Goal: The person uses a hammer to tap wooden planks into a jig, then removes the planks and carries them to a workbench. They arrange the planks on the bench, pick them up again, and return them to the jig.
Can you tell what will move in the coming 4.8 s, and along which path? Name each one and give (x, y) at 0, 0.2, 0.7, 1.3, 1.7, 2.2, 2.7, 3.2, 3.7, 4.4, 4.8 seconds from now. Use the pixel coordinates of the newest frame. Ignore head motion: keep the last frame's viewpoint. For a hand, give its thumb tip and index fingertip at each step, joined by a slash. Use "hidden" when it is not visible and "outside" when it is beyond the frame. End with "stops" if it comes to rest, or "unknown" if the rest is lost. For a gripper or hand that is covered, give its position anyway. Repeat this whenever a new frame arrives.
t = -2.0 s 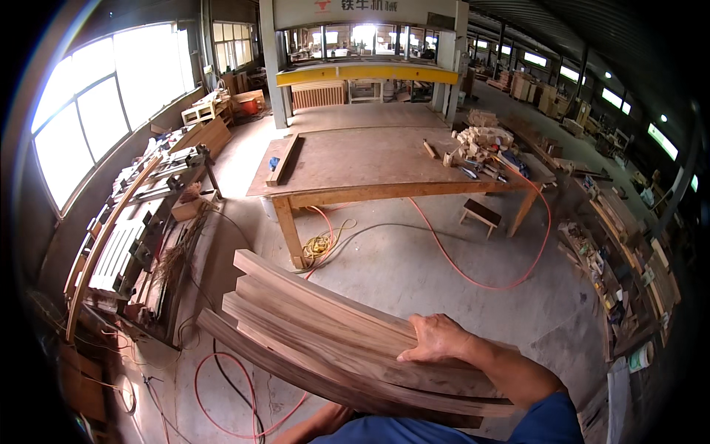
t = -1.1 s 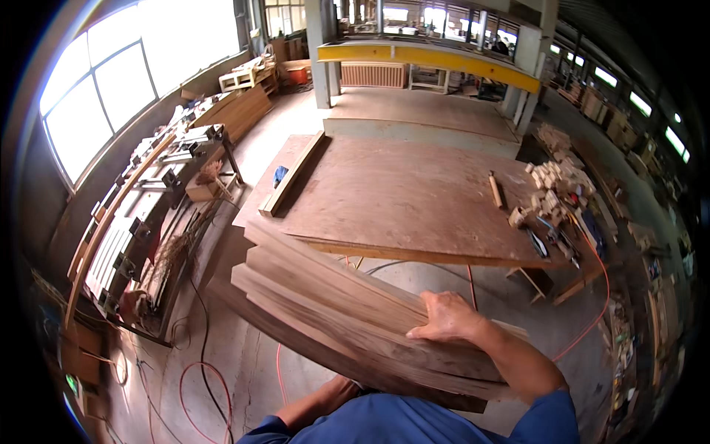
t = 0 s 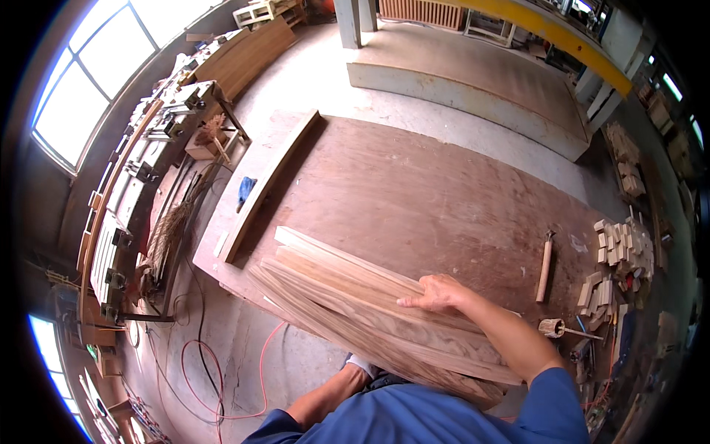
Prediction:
bundle of wooden planks: (377, 316) (384, 301) (409, 237) hidden hidden hidden hidden hidden hidden hidden hidden
curved wooden plank with end block: hidden hidden hidden (408, 236) (391, 306) (400, 326) (390, 326) (390, 325) (391, 326) (399, 326) (401, 326)
right hand: (401, 304)/(426, 293) (407, 268)/(428, 280) (419, 242)/(437, 227) (436, 275)/(447, 258) (421, 337)/(429, 316) (425, 346)/(431, 332) (491, 348)/(502, 348) (499, 348)/(505, 348) (512, 339)/(514, 349) (508, 337)/(506, 345) (507, 337)/(505, 347)

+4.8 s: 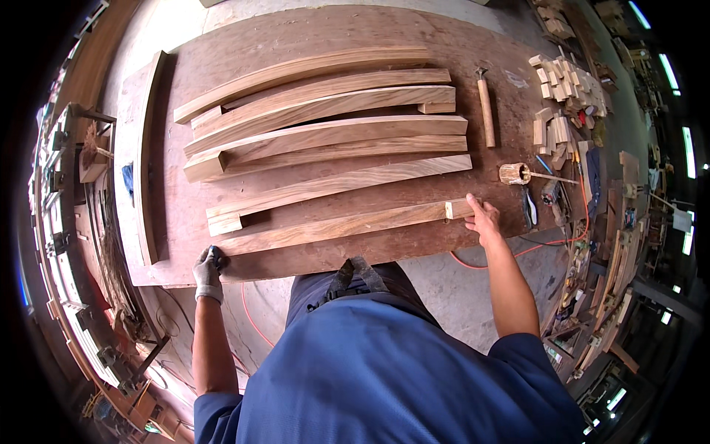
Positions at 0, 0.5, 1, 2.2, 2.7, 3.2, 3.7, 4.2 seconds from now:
curved wooden plank with end block: (346, 225) (349, 230) (385, 217) (332, 244) (320, 241) (322, 231) (318, 227) (301, 227)
curved wooden plank with end block: (342, 182) (342, 182) (342, 182) (342, 182) (336, 183) (338, 187) (332, 184) (323, 186)
left hand: (212, 246)/(217, 247) (213, 250)/(215, 249) (237, 274)/(238, 247) (290, 249)/(298, 253) (285, 246)/(290, 247) (275, 234)/(282, 233) (276, 227)/(283, 238) (296, 243)/(300, 247)
right hand: (468, 195)/(469, 205) (472, 212)/(472, 207) (538, 180)/(530, 171) (324, 255)/(324, 229) (363, 189)/(370, 172) (348, 176)/(370, 199) (353, 194)/(376, 183) (355, 202)/(359, 189)

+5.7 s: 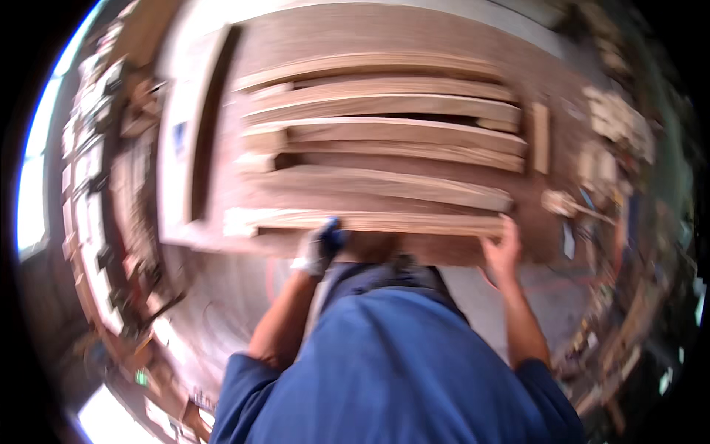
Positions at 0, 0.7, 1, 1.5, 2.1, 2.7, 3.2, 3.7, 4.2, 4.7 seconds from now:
curved wooden plank with end block: (368, 222) (352, 219) (349, 214) (357, 216) (370, 219) (370, 225) (366, 216) (357, 217) (358, 217) (368, 223)
left hand: (330, 221)/(334, 223) (332, 221)/(335, 220) (330, 230)/(330, 224) (331, 233)/(333, 224) (319, 217)/(320, 233) (297, 209)/(312, 211) (300, 216)/(307, 193) (308, 217)/(313, 195) (309, 218)/(319, 195) (325, 207)/(330, 219)
right hand: (483, 236)/(503, 215) (488, 237)/(501, 218) (494, 218)/(492, 225) (488, 214)/(491, 229) (490, 213)/(485, 226) (486, 238)/(488, 217) (485, 236)/(491, 215) (486, 237)/(490, 217) (487, 235)/(494, 216) (489, 230)/(502, 221)

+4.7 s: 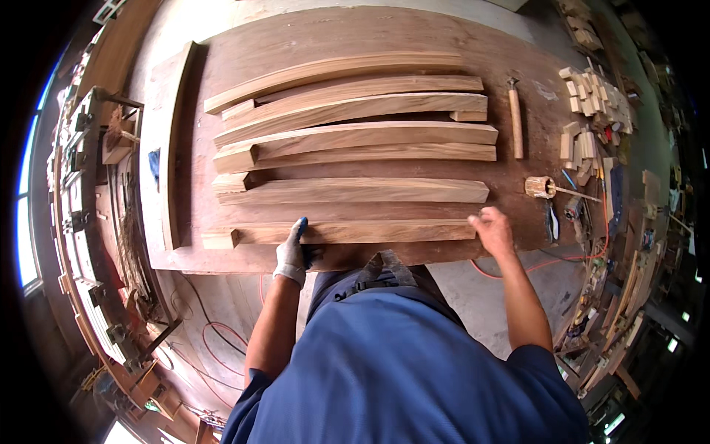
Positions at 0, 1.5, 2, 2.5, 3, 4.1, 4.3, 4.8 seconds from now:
curved wooden plank with end block: (344, 232) (330, 230) (330, 230) (330, 230) (330, 230) (330, 230) (330, 230) (341, 227)
curved wooden plank with end block: (353, 190) (352, 198) (341, 216) (337, 230) (330, 229) (343, 202) stops
left hand: (302, 220)/(309, 231) (305, 203)/(310, 188) (286, 228)/(297, 207) (270, 233)/(277, 242) (287, 235)/(288, 244) (345, 225)/(328, 202) (347, 237)/(340, 188) (346, 236)/(340, 196)
right hand: (470, 222)/(482, 211) (490, 214)/(509, 187) (479, 226)/(488, 199) (471, 218)/(476, 224) (479, 212)/(481, 219) (480, 217)/(480, 196) (475, 214)/(479, 198) (470, 216)/(471, 213)

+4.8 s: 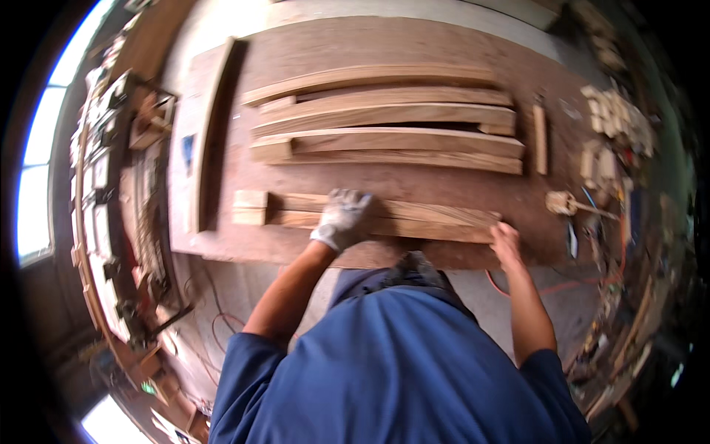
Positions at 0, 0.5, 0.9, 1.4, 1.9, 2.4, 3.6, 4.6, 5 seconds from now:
curved wooden plank with end block: (368, 225) (373, 223) (373, 223) (385, 223) (395, 210) (397, 46) (393, 51) stops
curved wooden plank with end block: (372, 209) (373, 207) (373, 205) (387, 206) (394, 188) (397, 32) (392, 38) stops
curved wooden plank with end block: (372, 74) (372, 74) (372, 74) (372, 74) (372, 74) (372, 74) (384, 43) (378, 212) (378, 207)
left hand: (372, 235)/(370, 196) (372, 237)/(364, 195) (375, 237)/(369, 198) (394, 234)/(394, 200) (388, 224)/(385, 178) (392, 59)/(392, 26) (408, 46)/(394, 32) (338, 219)/(339, 218) (353, 211)/(357, 209)
right hand: (491, 228)/(492, 226) (484, 231)/(487, 223) (481, 232)/(487, 225) (488, 241)/(514, 219) (513, 224)/(520, 219) (484, 242)/(508, 217) (487, 239)/(509, 215) (510, 178)/(503, 193) (518, 190)/(511, 202)

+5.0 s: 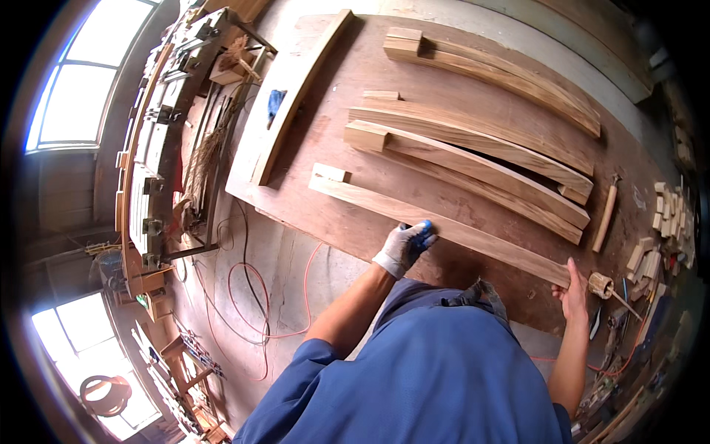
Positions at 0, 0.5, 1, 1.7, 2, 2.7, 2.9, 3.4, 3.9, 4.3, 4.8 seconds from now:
curved wooden plank with end block: (444, 228) (444, 225) (440, 232) (460, 231) (457, 227) (446, 216) (446, 215) (444, 215) (506, 233) stops
curved wooden plank with end block: (477, 138) (477, 138) (477, 138) (477, 138) (477, 138) (476, 148) stops
curved wooden plank with end block: (472, 164) (472, 164) (472, 164) (472, 164) (472, 164) (472, 164) (472, 164) (470, 171) (475, 172) (464, 190) (462, 218)
left hand: (420, 222)/(423, 222) (426, 219)/(427, 223) (428, 228)/(430, 230) (418, 225)/(422, 226) (427, 215)/(428, 221) (432, 212)/(428, 225) (434, 213)/(429, 227) (449, 220)/(439, 235) (435, 160)/(446, 147) (444, 196)/(458, 181) (405, 222)/(421, 198)
right hand: (572, 259)/(561, 268) (557, 274)/(550, 282) (544, 291)/(554, 273) (541, 278)/(560, 261) (534, 275)/(549, 263) (533, 175)/(535, 156) (508, 189)/(523, 173) (503, 193)/(507, 176) (514, 222)/(524, 214) (578, 219)/(555, 221) (566, 231)/(554, 227)

